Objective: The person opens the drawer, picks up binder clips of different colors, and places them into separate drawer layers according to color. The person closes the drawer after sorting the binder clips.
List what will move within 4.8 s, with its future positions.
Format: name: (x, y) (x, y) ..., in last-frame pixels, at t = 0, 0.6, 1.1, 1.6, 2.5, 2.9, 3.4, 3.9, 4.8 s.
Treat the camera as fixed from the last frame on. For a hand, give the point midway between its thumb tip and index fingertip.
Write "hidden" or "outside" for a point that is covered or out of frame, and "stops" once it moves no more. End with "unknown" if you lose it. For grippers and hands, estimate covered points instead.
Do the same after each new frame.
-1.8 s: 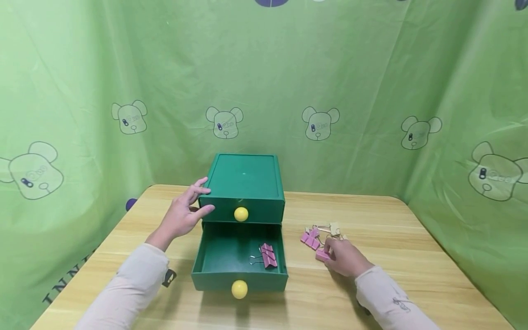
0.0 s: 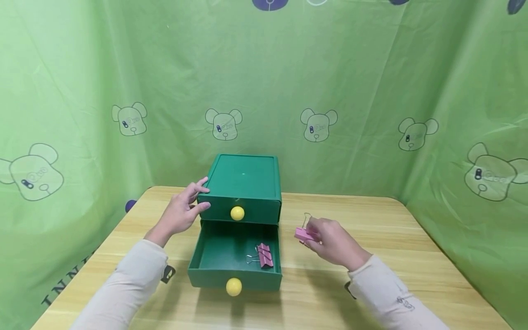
large pink binder clip: (305, 234) (297, 229) (291, 230) (281, 238) (268, 252) (266, 260) stops
right hand: (317, 238) (310, 233) (304, 234) (296, 241) (286, 254) (285, 252) (292, 242) (304, 230) (322, 235)

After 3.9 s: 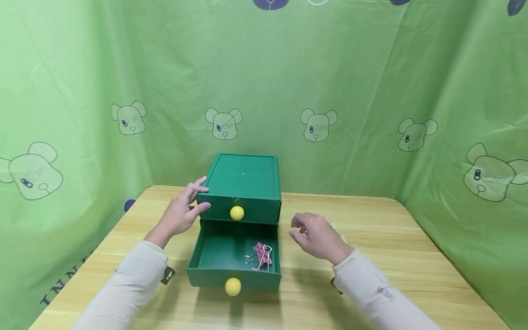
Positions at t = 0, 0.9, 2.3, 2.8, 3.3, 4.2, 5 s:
large pink binder clip: hidden (306, 240) (306, 244) (305, 245) (305, 251) (306, 243) (303, 239)
right hand: (304, 230) (322, 234) (321, 235) (320, 235) (318, 243) (316, 243) (314, 239)

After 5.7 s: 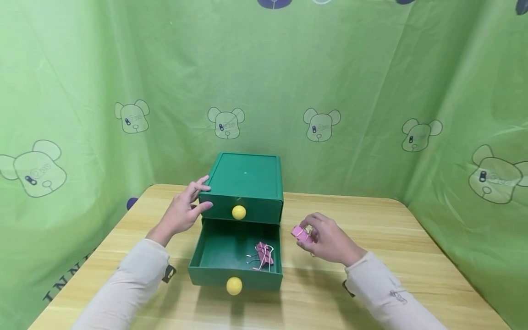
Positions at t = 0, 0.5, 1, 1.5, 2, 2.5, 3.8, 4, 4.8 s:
large pink binder clip: (300, 235) (295, 232) (285, 234) (271, 237) (264, 239) (264, 264) stops
right hand: (312, 236) (306, 234) (296, 235) (283, 238) (276, 238) (283, 231) (328, 241) (332, 247) (329, 242)

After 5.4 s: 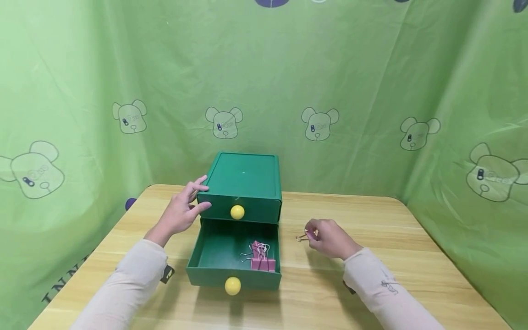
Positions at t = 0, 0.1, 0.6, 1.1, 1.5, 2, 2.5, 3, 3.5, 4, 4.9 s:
small pink binder clip: (309, 236) (308, 234) (304, 232) (300, 230) (296, 230) (292, 232) (283, 233) (275, 233) (268, 235) (267, 243) (267, 243)
right hand: (320, 234) (319, 234) (314, 231) (310, 230) (307, 229) (303, 230) (293, 231) (286, 231) (281, 230) (292, 221) (293, 254)

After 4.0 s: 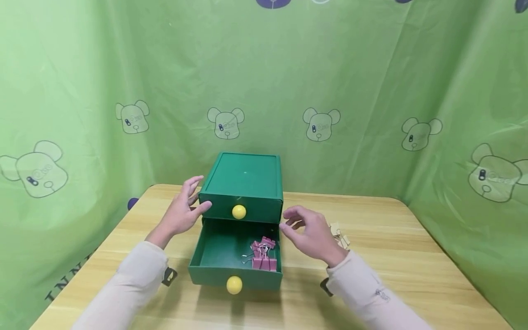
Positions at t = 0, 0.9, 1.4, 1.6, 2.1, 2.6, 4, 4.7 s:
green middle drawer with yellow knob: (237, 257) (238, 256) (239, 246) (239, 241) (239, 239) (239, 240) (240, 238) (241, 229)
large pink binder clip: (265, 263) (265, 263) (265, 263) (265, 263) (265, 263) (261, 233) (265, 231) hidden
left hand: (221, 191) (211, 236) (217, 229) (219, 228) (219, 229) (216, 238) (219, 226) (222, 217)
right hand: (294, 221) (295, 254) (292, 239) (290, 236) (288, 234) (280, 240) (289, 230) (288, 219)

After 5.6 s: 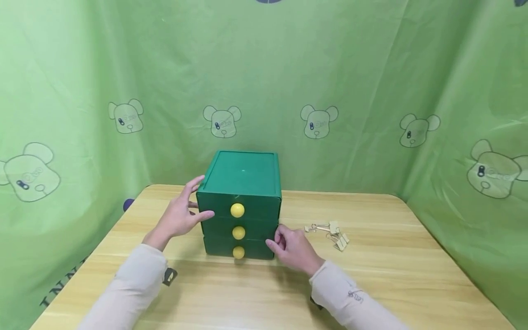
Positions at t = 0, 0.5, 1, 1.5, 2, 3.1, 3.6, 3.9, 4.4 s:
green bottom drawer with yellow knob: (239, 248) (239, 248) (238, 248) (238, 259) (236, 276) stops
right hand: (283, 244) (255, 256) (249, 257) (249, 284) (245, 322) (286, 267) (318, 236) (333, 230) (346, 235)

